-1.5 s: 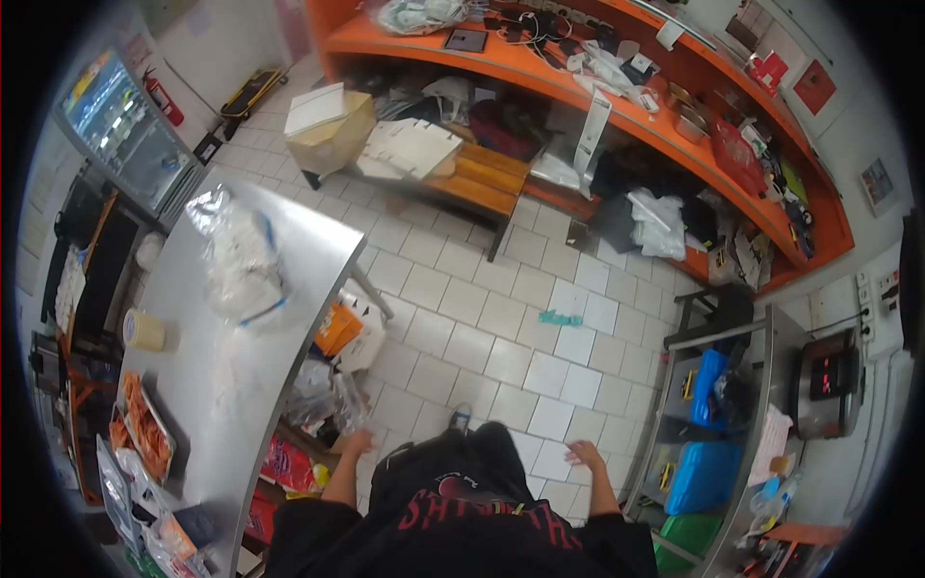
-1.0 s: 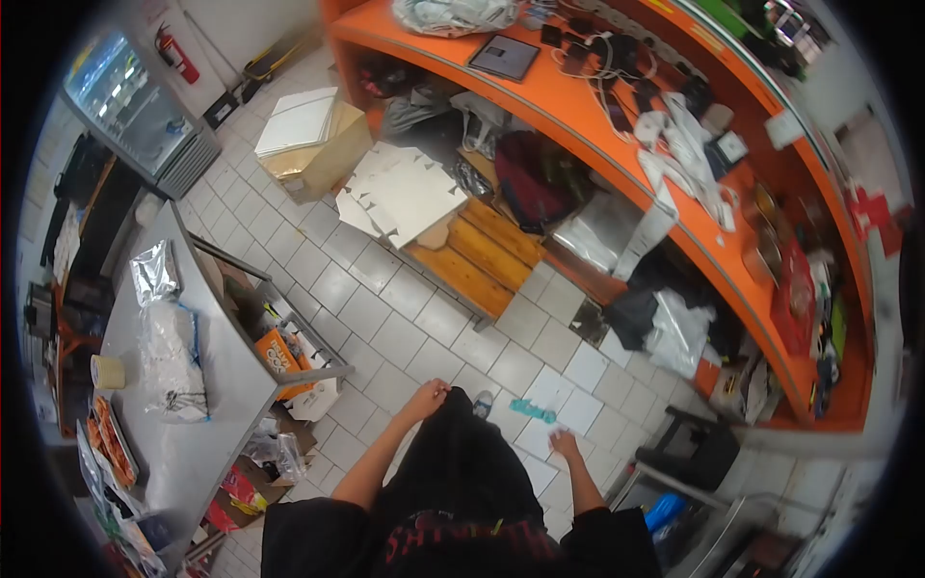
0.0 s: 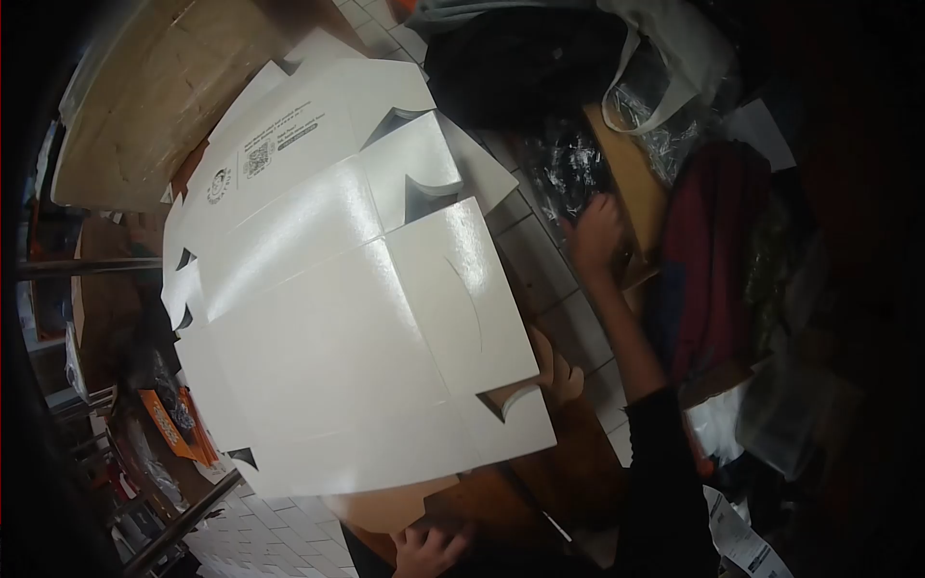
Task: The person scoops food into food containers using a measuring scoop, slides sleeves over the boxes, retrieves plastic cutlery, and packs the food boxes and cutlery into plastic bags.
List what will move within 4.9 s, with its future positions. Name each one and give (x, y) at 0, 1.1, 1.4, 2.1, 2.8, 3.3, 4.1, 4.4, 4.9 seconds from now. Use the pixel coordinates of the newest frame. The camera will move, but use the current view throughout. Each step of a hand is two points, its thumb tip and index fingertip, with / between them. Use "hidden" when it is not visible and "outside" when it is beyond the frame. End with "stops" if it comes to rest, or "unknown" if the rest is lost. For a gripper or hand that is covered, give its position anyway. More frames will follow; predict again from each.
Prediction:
bundle of wrapped black spoons: (567, 173) (567, 161) (566, 159) (556, 162) (873, 123) hidden hidden hidden hidden
left hand: (465, 538)/(470, 519) (484, 526)/(482, 517) (487, 527)/(487, 516) (490, 526)/(488, 517) (487, 539)/(479, 530) unknown
right hand: (564, 221)/(597, 192) (576, 196)/(589, 165) (578, 200)/(584, 180) (557, 222)/(581, 189) (862, 298)/(895, 218) unknown

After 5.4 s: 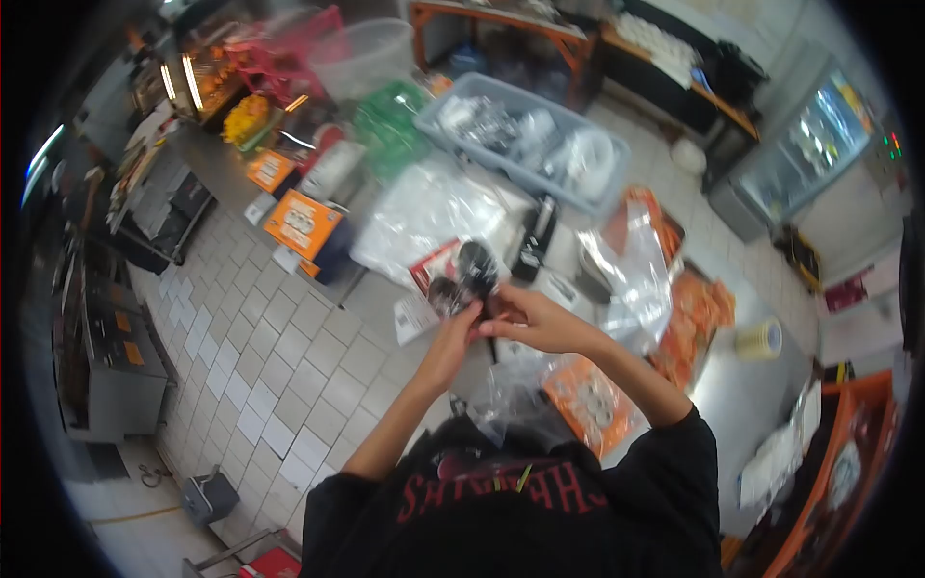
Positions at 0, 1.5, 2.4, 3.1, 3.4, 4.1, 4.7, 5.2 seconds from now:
pair of wrapped black spoons: (465, 283) (612, 409) (630, 412) (569, 404) (538, 399) (564, 416) (560, 391) (558, 373)
stack of orange and navy food boxes: (590, 405) (590, 405) (598, 403) (571, 439) (535, 407) (555, 406) (549, 396) (552, 388)
clear plastic takeaway bag with order: (556, 402) (562, 405) (587, 433) (571, 443) (532, 422) (559, 407) (546, 388) (554, 396)
left hand: (471, 306)/(486, 300) (520, 443)/(520, 361) (612, 434)/(627, 422) (563, 443)/(574, 413) (507, 357)/(534, 343) (506, 414)/(530, 427) (542, 404)/(538, 360) (536, 407)/(543, 396)
right hand: (489, 322)/(481, 302) (660, 490)/(714, 412) (652, 465)/(676, 421) (560, 454)/(538, 438) (521, 452)/(515, 440) (605, 404)/(611, 385) (529, 398)/(541, 364) (461, 232)/(461, 224)

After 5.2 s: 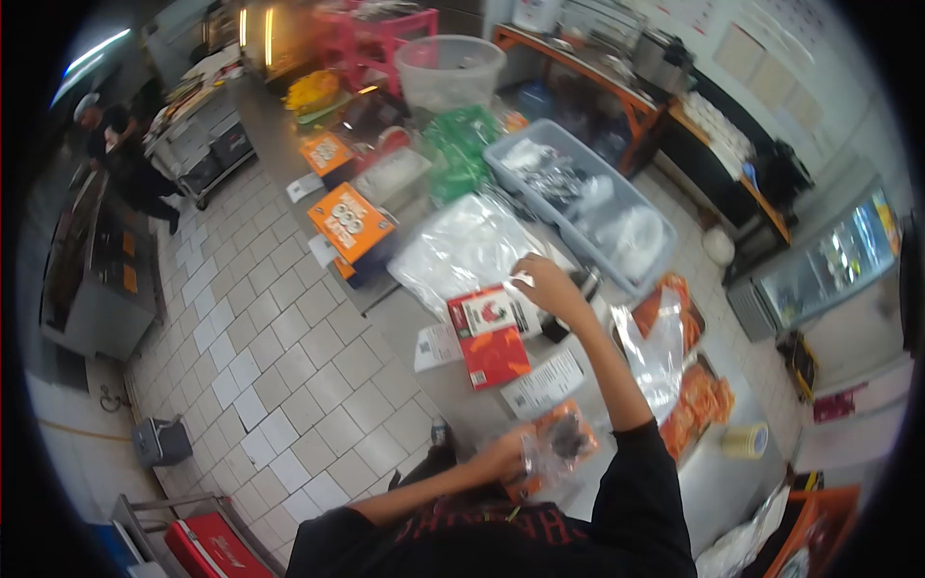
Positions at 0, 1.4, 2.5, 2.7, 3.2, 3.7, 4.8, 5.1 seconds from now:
stack of orange and navy food boxes: (552, 448) (549, 445) (541, 452) (542, 462) (538, 461) (541, 456) stops
right hand: (515, 284)/(516, 276) (533, 345)/(536, 339) (549, 457)/(550, 457) (555, 455)/(554, 456) (558, 455)/(557, 453) (557, 459)/(558, 456) (550, 464)/(551, 460) (557, 457)/(555, 456)

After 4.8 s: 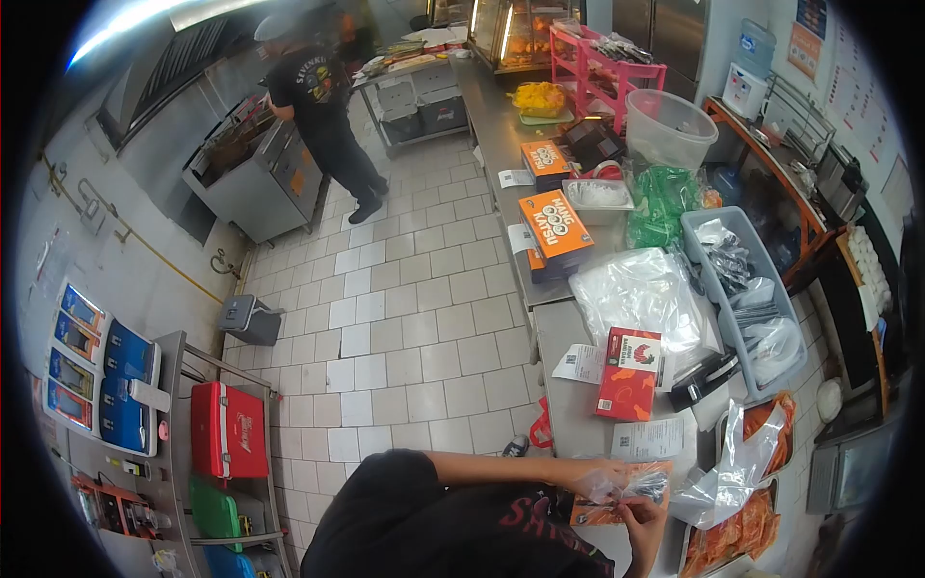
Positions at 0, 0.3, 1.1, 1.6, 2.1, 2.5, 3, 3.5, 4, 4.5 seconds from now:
white printed receipt: (647, 439) (647, 439) (670, 448) (637, 380) (676, 405) (679, 504) (652, 504) (642, 505) stops
long strip of clear tape: hidden hidden hidden hidden hidden hidden hidden hidden (713, 405) (693, 461)
left hand: (607, 505)/(612, 494) (618, 490)/(628, 484) (665, 460)/(674, 432) (633, 410)/(638, 366) (685, 426)/(681, 371) (680, 493)/(697, 448) (627, 508)/(658, 500) (630, 505)/(656, 495) (685, 413)/(689, 418) (693, 431)/(691, 434)
right hand: (621, 507)/(623, 503) (634, 500)/(632, 499) (693, 414)/(706, 405) (705, 402)/(706, 399) (731, 455)/(727, 451) (663, 547)/(695, 531) (688, 491)/(685, 492) (658, 501)/(663, 526) (716, 404)/(725, 404) (701, 487)/(703, 485)

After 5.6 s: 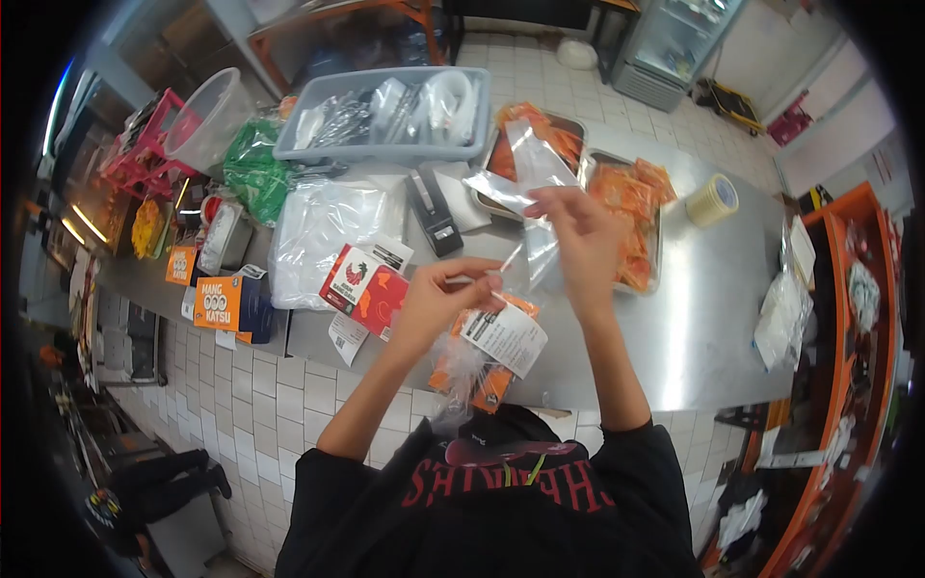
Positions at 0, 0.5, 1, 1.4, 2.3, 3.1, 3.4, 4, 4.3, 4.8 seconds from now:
stack of orange and navy food boxes: (484, 351) (484, 351) (484, 351) (484, 351) (484, 351) (484, 351) (484, 351) (691, 491) (743, 520) (777, 510)
clear plastic takeaway bag with order: (465, 364) (465, 364) (465, 364) (465, 364) (465, 364) (465, 364) (465, 364) (682, 485) (741, 509) (774, 510)
white printed receipt: (506, 335) (506, 335) (506, 335) (506, 335) (506, 335) (506, 335) (506, 335) (700, 460) (740, 484) (775, 504)
long strip of clear tape: (513, 254) (523, 347) (563, 376) (587, 387) (548, 388) hidden hidden hidden hidden hidden
left hand: (495, 279)/(499, 275) (518, 404)/(515, 406) (555, 405)/(539, 357) (565, 429)/(569, 406) (531, 420)/(533, 408) (503, 380)/(481, 382) (466, 398)/(447, 385) unknown
right hand: (544, 198)/(534, 196) (549, 285)/(542, 285) (595, 376)/(586, 377) (612, 361)/(599, 358) (568, 359)/(561, 360) (510, 301)/(534, 282) (520, 281)/(539, 277) unknown

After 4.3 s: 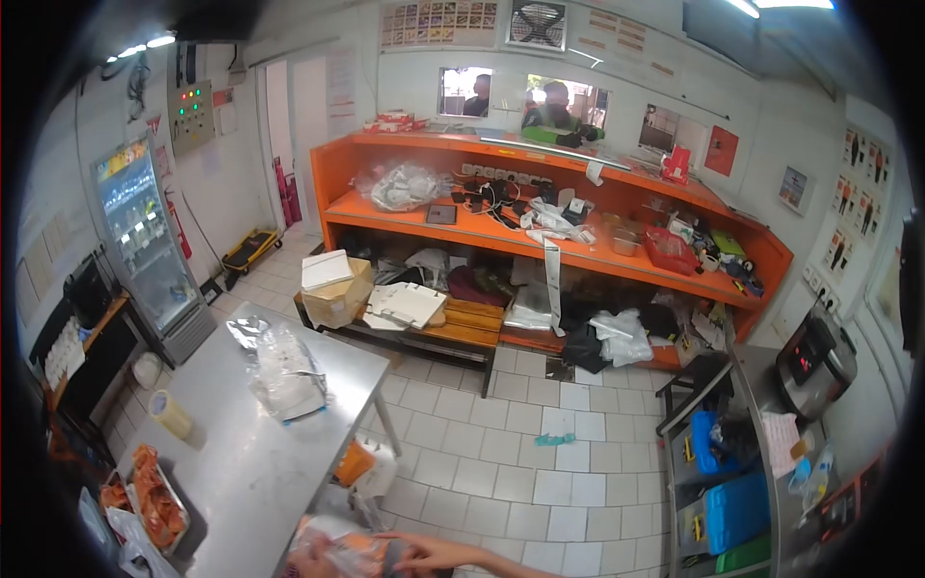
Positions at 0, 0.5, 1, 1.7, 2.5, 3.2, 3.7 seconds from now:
stack of orange and navy food boxes: (354, 556) (542, 386) (521, 232) hidden hidden hidden hidden
clear plastic takeaway bag with order: (343, 552) (547, 385) (524, 229) hidden hidden hidden hidden
white printed receipt: (409, 490) (532, 372) (519, 232) hidden hidden hidden hidden
empty clear plastic bag: (137, 546) (137, 546) (137, 546) (137, 546) (137, 546) (157, 568) (135, 457)
left hand: (319, 536)/(328, 542) (507, 297)/(505, 286) (472, 410)/(471, 413) (590, 435)/(590, 438) outside unknown
right hand: (403, 558)/(386, 544) (555, 366)/(549, 362) (530, 221)/(528, 220) (486, 371)/(481, 375) (157, 538)/(151, 529) (142, 533)/(147, 534) (141, 421)/(144, 411)

